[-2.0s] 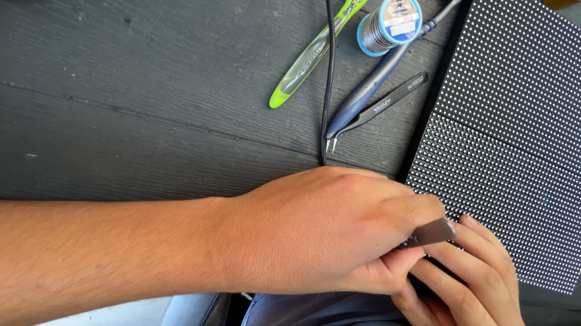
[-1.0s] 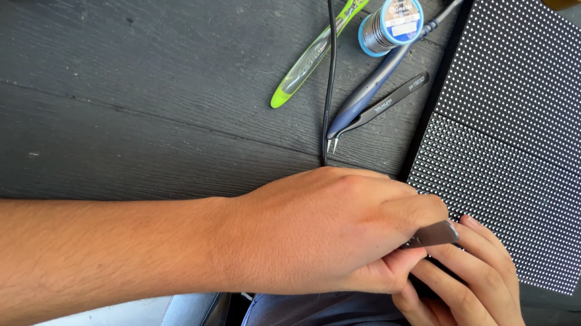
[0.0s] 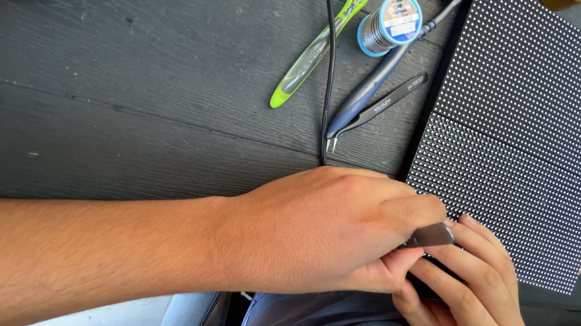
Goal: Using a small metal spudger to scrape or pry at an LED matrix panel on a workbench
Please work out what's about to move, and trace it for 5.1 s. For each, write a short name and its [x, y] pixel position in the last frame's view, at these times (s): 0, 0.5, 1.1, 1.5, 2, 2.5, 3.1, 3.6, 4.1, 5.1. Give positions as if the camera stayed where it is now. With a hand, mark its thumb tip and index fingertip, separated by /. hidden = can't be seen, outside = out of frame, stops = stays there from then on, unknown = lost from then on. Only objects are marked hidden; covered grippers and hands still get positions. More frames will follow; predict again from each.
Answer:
small metal tweezer-like spudger: [424, 238] [425, 238] [426, 238] [426, 237] [426, 238] [424, 239] [425, 235] [426, 241] [463, 219] [481, 215]
left hand: [412, 255]/[401, 238] [411, 256]/[402, 237] [413, 257]/[407, 236] [417, 258]/[404, 237] [416, 258]/[405, 237] [416, 258]/[404, 237] [418, 257]/[402, 238] [448, 273]/[438, 258] [498, 252]/[503, 228] [494, 233]/[482, 223]
right hand: [401, 273]/[413, 258] [401, 272]/[414, 257] [401, 275]/[414, 256] [401, 275]/[413, 256] [403, 274]/[414, 256] [401, 275]/[414, 256] [402, 278]/[415, 259] [405, 288]/[426, 258] [455, 310]/[467, 296] [529, 274]/[561, 300]

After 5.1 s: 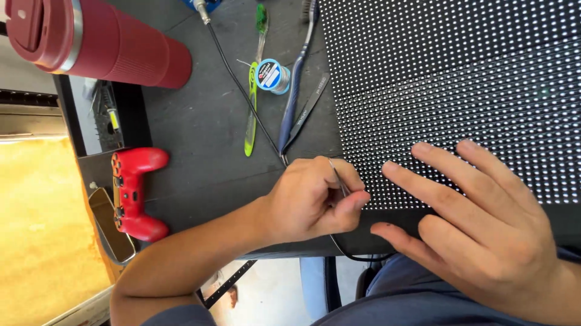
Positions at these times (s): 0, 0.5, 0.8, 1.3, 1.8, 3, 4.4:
left hand: [365, 195]/[351, 189] [371, 193]/[349, 185] [375, 197]/[355, 190] [373, 197]/[363, 195] [369, 195]/[357, 194] stops
right hand: [372, 225]/[439, 243] [386, 209]/[431, 227] [385, 208]/[435, 233] [388, 208]/[433, 235] [382, 209]/[428, 233] stops

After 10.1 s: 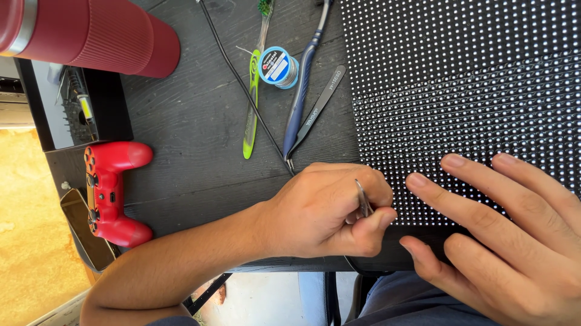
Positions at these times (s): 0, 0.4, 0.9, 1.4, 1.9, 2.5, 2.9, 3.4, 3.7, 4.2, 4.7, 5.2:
left hand: [390, 214]/[374, 211] [392, 216]/[375, 211] [387, 217]/[361, 214] [384, 216]/[364, 213] [384, 216]/[364, 210] [383, 213]/[350, 211] [380, 213]/[353, 211] [382, 214]/[362, 212] [385, 215]/[364, 214] [386, 219]/[357, 217] [385, 218]/[361, 215] [381, 217]/[355, 216]
right hand: [408, 238]/[463, 255] [407, 237]/[461, 257] [403, 240]/[457, 261] [401, 240]/[456, 262] [400, 241]/[458, 264] [400, 240]/[454, 262] stops

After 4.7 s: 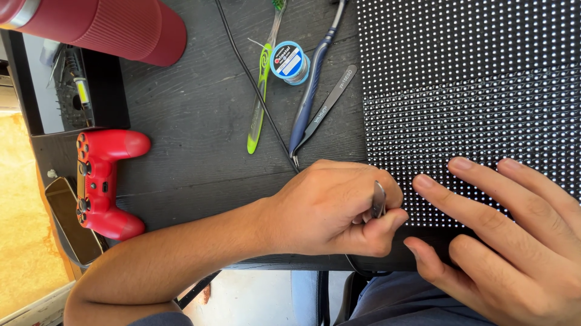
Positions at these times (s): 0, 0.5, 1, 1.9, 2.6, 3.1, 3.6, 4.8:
small metal tweezer-like spudger: [379, 202] [374, 201] [376, 203] [376, 205] [375, 207] stops
left hand: [403, 215]/[379, 211] [400, 214]/[373, 212] [401, 215]/[374, 212] [399, 216]/[371, 216] [399, 218]/[370, 216] [400, 220]/[375, 219] [399, 218]/[379, 218] [397, 218]/[366, 217]

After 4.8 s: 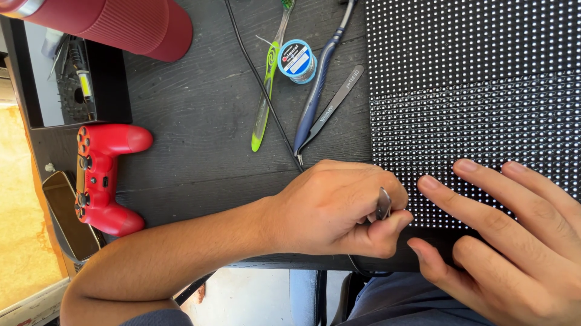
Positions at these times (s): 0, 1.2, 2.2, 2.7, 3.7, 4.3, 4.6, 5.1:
small metal tweezer-like spudger: [383, 206] [382, 203] [359, 173] [325, 144] [363, 293] [373, 199] [377, 205] [378, 204]
left hand: [407, 216]/[375, 214] [406, 214]/[374, 213] [390, 193]/[387, 185] [350, 166]/[350, 171] [377, 283]/[405, 268] [395, 209]/[391, 204] stops
right hand: [418, 239]/[468, 263] [418, 238]/[467, 261] [408, 255]/[439, 250] [374, 286]/[389, 250] [423, 245]/[418, 245] [398, 239]/[447, 236] [403, 233]/[453, 243] [407, 229]/[458, 248]

